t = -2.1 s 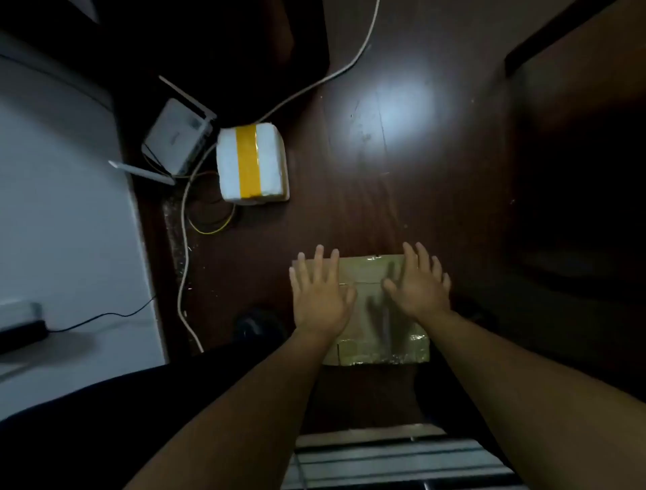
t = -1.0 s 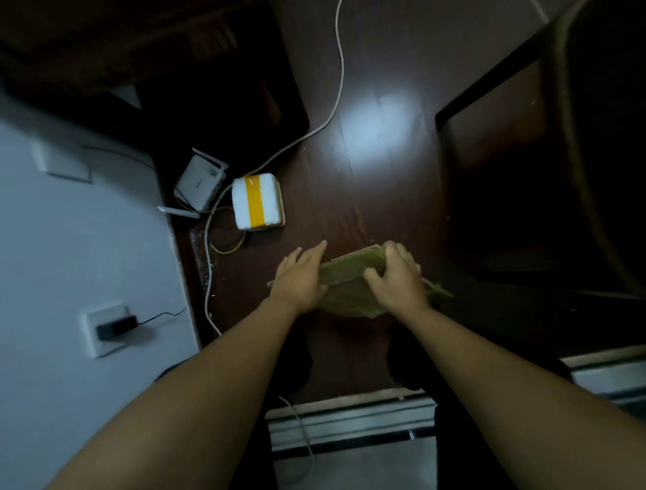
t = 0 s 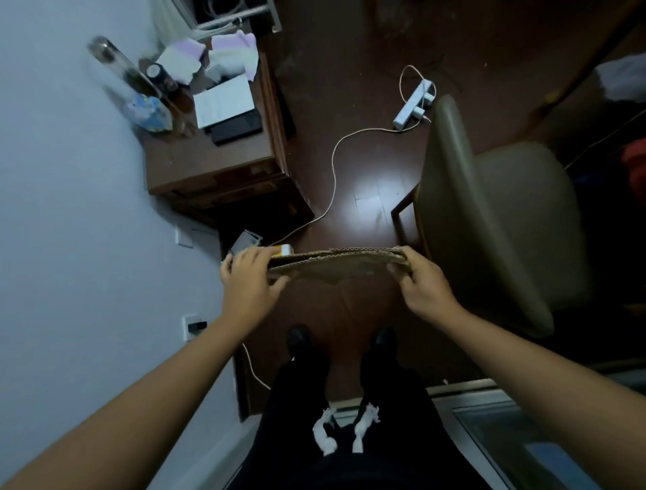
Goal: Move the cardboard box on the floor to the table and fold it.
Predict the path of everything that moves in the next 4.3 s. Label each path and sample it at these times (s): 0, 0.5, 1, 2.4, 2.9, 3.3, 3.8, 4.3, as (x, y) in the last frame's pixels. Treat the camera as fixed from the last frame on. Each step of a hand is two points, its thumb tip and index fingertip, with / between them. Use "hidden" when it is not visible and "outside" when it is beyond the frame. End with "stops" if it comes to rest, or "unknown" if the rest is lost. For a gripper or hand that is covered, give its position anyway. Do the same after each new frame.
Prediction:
brown cardboard box: (338, 265) (322, 245) (273, 150) outside outside outside outside outside
left hand: (287, 277)/(278, 254) (268, 256)/(261, 237) (238, 167)/(209, 149) outside outside outside outside outside
right hand: (389, 265)/(383, 260) (398, 254)/(391, 246) (349, 161)/(348, 148) outside outside outside outside outside

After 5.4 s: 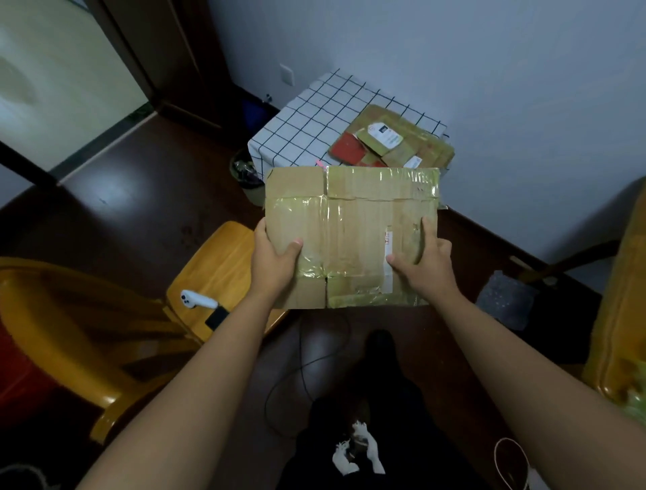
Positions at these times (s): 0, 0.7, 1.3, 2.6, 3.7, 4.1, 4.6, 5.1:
brown cardboard box: (351, 236) (388, 136) (370, 90) (326, 63) (306, 90) (293, 105) (288, 115) (280, 104)
left hand: (300, 239)/(269, 217) (357, 143)/(344, 114) (340, 97)/(328, 74) (300, 59)/(301, 38) (289, 86)/(289, 73) (268, 121)/(273, 88) (265, 125)/(269, 98) (267, 102)/(262, 80)
right hand: (387, 255)/(427, 216) (415, 152)/(437, 129) (394, 99)/(417, 80) (340, 78)/(365, 71) (311, 105)/(344, 95) (300, 124)/(321, 113) (296, 136)/(312, 127) (293, 111)/(309, 96)

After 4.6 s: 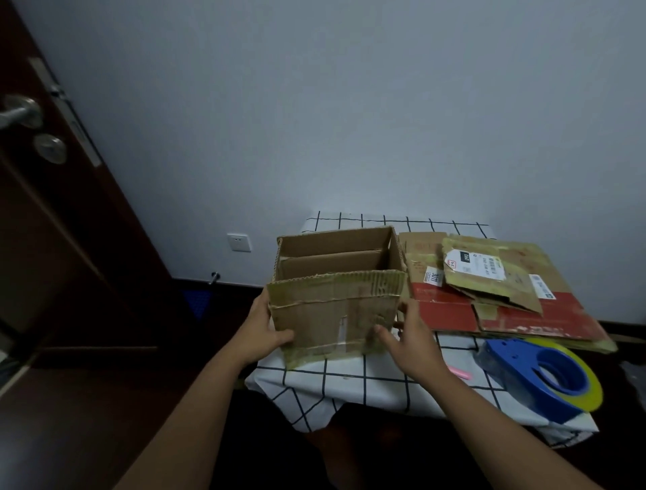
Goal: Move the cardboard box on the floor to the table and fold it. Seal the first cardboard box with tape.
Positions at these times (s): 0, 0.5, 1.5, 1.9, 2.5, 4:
brown cardboard box: (338, 298) (333, 286) (341, 289) (340, 293) (341, 291) (355, 296)
left hand: (302, 336)/(287, 283) (302, 292)/(283, 257) (306, 276)/(275, 232) (308, 274)/(312, 257) (340, 303)/(334, 253) (359, 299)/(357, 253)
right hand: (372, 328)/(392, 299) (367, 289)/(382, 252) (378, 275)/(398, 249) (374, 270)/(379, 231) (359, 302)/(364, 256) (507, 335)/(520, 334)

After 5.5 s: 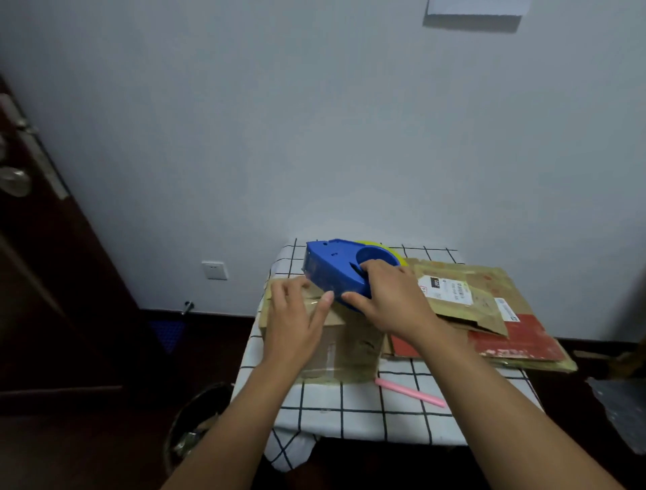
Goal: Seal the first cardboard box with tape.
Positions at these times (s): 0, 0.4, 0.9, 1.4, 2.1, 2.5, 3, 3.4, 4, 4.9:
blue tape dispenser with yellow roll: (350, 269) (332, 276) (336, 280) (332, 275) (349, 265) (355, 264) (352, 265) (350, 262) (351, 261) (346, 262)
left hand: (330, 293)/(310, 283) (323, 297)/(310, 300) (300, 290)/(301, 296) (269, 285)/(265, 293) (259, 279)/(253, 282) (251, 272)/(247, 274) (244, 277)/(245, 279) (256, 278)/(259, 283) (257, 282)/(261, 285) (263, 301)/(261, 299)
right hand: (340, 287)/(360, 277) (323, 301)/(339, 282) (336, 305)/(334, 265) (333, 288)/(323, 255) (341, 272)/(331, 237) (350, 265)/(338, 232) (348, 265)/(337, 234) (350, 259)/(337, 232) stops

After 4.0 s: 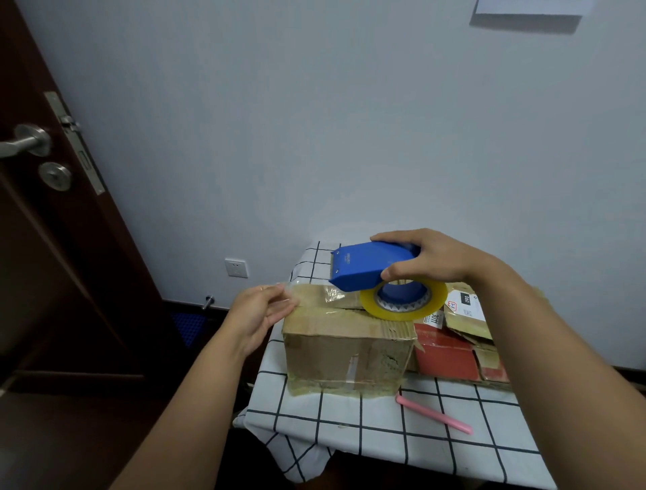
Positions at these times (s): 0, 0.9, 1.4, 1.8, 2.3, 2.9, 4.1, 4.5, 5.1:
blue tape dispenser with yellow roll: (389, 280) (385, 281) (385, 280) (376, 284) (373, 287) (388, 294) (437, 326) (446, 326) (444, 331)
left hand: (282, 289)/(287, 292) (286, 308)/(284, 305) (327, 325)/(295, 283) (303, 318)/(287, 281) (328, 317)/(317, 278) (330, 318)/(319, 279) (326, 311)/(312, 277) (334, 314)/(328, 284) (379, 357)/(367, 292)
right hand: (384, 273)/(368, 239) (378, 271)/(367, 241) (377, 269)/(367, 238) (363, 272)/(358, 239) (355, 280)/(349, 245) (365, 289)/(363, 258) (397, 316)/(381, 275) (412, 321)/(394, 275) (415, 327)/(399, 279)

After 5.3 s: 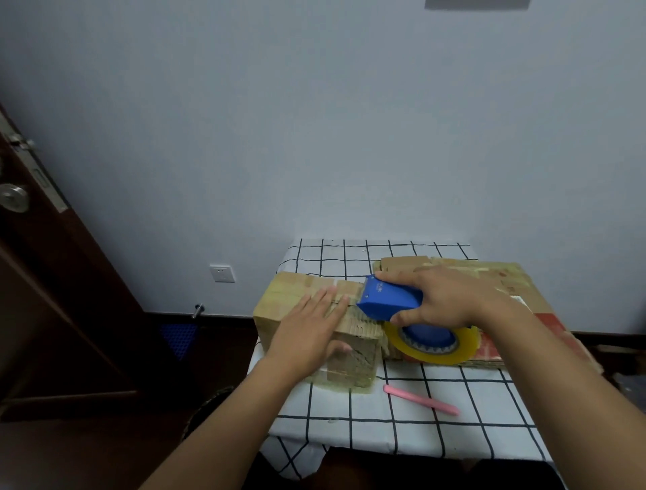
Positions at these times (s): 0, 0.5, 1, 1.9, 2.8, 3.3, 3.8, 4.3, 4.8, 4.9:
brown cardboard box: (319, 329) (304, 333) (306, 336) (305, 328) (306, 330) (305, 331) (304, 328) (293, 331) (307, 327) (305, 326)
blue tape dispenser with yellow roll: (418, 319) (397, 334) (413, 343) (418, 371) (429, 389) (409, 383) (411, 399) (422, 340) (413, 333) (410, 335)
left hand: (354, 341)/(348, 287) (373, 357)/(356, 297) (363, 347)/(352, 295) (356, 340)/(375, 308) (362, 333)/(351, 296) (357, 337)/(348, 304) (354, 323)/(347, 293) (344, 340)/(328, 297) (319, 346)/(329, 304) (319, 349)/(321, 300)
right hand: (390, 317)/(375, 268) (367, 327)/(363, 274) (391, 339)/(385, 283) (394, 367)/(387, 311) (392, 378)/(381, 327) (366, 371)/(363, 338) (374, 390)/(376, 362) (395, 314)/(400, 280) (388, 306)/(395, 267) (385, 310)/(392, 270)

